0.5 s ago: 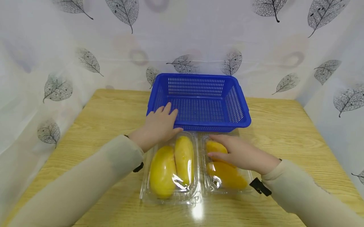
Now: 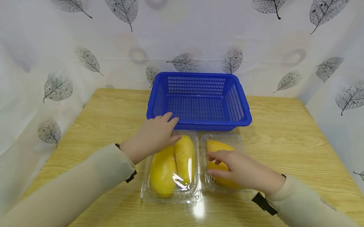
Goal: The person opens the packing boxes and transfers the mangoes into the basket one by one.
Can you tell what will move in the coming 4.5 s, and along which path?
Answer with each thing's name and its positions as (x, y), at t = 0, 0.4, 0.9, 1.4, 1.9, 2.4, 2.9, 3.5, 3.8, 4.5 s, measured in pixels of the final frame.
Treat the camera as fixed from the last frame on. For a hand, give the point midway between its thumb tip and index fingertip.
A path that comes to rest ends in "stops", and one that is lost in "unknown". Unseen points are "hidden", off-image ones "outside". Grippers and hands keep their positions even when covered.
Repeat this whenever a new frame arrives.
clear plastic box of orange mangoes: (227, 162) (227, 162) (228, 162) (228, 162) (231, 160) (235, 158) stops
left hand: (179, 128) (179, 140) (196, 167) (201, 196) (194, 199) (196, 191) (197, 187) (198, 189) (199, 194) (198, 197)
right hand: (207, 164) (202, 179) (202, 180) (205, 181) (210, 175) (204, 182) (197, 183) (197, 180) (196, 190) (193, 198)

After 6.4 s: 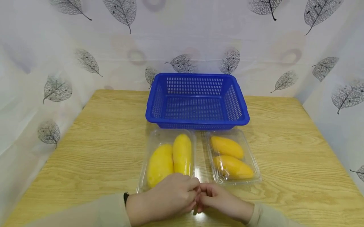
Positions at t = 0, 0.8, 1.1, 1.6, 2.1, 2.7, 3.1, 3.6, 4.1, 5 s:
clear plastic clamshell box: (169, 166) (177, 164) (178, 161) (178, 157) stops
large yellow mango: (160, 169) (168, 170) (171, 168) stops
left hand: (197, 196) (194, 203) (191, 197) (186, 192) (185, 191) (184, 191) (184, 191) (183, 191) stops
right hand: (194, 201) (197, 204) (195, 200) (192, 195) (192, 196) (188, 194) (186, 195) (187, 196) (186, 199) (185, 199)

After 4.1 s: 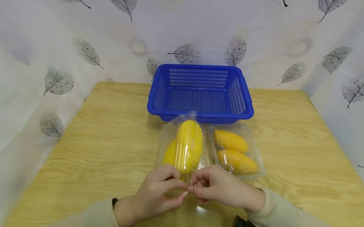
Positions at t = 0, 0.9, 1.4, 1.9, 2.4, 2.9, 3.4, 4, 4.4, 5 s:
clear plastic clamshell box: (182, 153) (182, 154) (182, 154) (181, 154) (178, 156) stops
large yellow mango: (173, 161) (173, 162) (174, 162) (173, 163) (169, 168) stops
left hand: (186, 190) (185, 190) (183, 191) (181, 193) (182, 134) (189, 127) (185, 125) stops
right hand: (189, 195) (188, 195) (189, 196) (190, 196) (189, 198) (189, 201) (194, 177) (185, 120) stops

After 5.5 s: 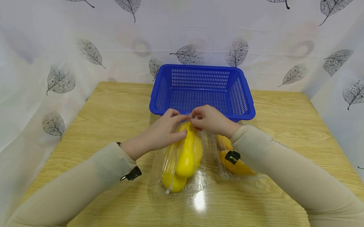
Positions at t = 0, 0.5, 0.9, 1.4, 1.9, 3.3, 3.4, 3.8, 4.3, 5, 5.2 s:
clear plastic clamshell box: (180, 156) (180, 156) (181, 156) (181, 156) (181, 156) (171, 154) (168, 155) (160, 155) stops
large yellow mango: (172, 169) (172, 168) (173, 167) (174, 167) (174, 167) (178, 158) stops
left hand: (188, 125) (188, 126) (189, 126) (190, 126) (189, 125) (139, 108) (133, 108) (119, 114) (116, 121) (116, 126) (117, 127)
right hand: (190, 123) (191, 123) (192, 124) (193, 124) (196, 124) (209, 126) (210, 127) (209, 129) (209, 131) stops

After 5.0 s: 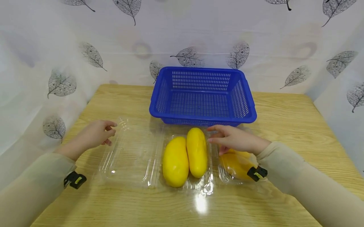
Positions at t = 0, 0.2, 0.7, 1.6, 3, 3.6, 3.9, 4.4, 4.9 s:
large yellow mango: (176, 161) (176, 161) (176, 161) (176, 161) (176, 160) (178, 158) (180, 156) stops
left hand: (116, 129) (117, 129) (117, 131) (123, 125) (179, 160) (180, 158) (180, 158) (183, 161) (186, 159)
right hand: (208, 136) (208, 136) (209, 135) (230, 140) (247, 121) (245, 109) stops

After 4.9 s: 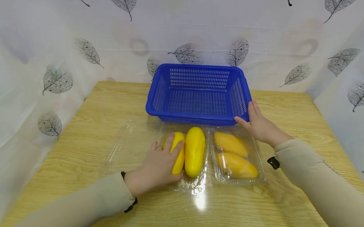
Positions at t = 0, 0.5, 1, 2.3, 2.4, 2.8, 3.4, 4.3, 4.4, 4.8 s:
large yellow mango: (173, 156) (173, 150) (172, 146) (167, 142) (167, 142) (169, 144) (175, 142) (178, 133) (178, 132) (176, 126)
left hand: (183, 158) (181, 153) (180, 148) (174, 146) (174, 146) (174, 147) (178, 147) (181, 138) (181, 136) (178, 129)

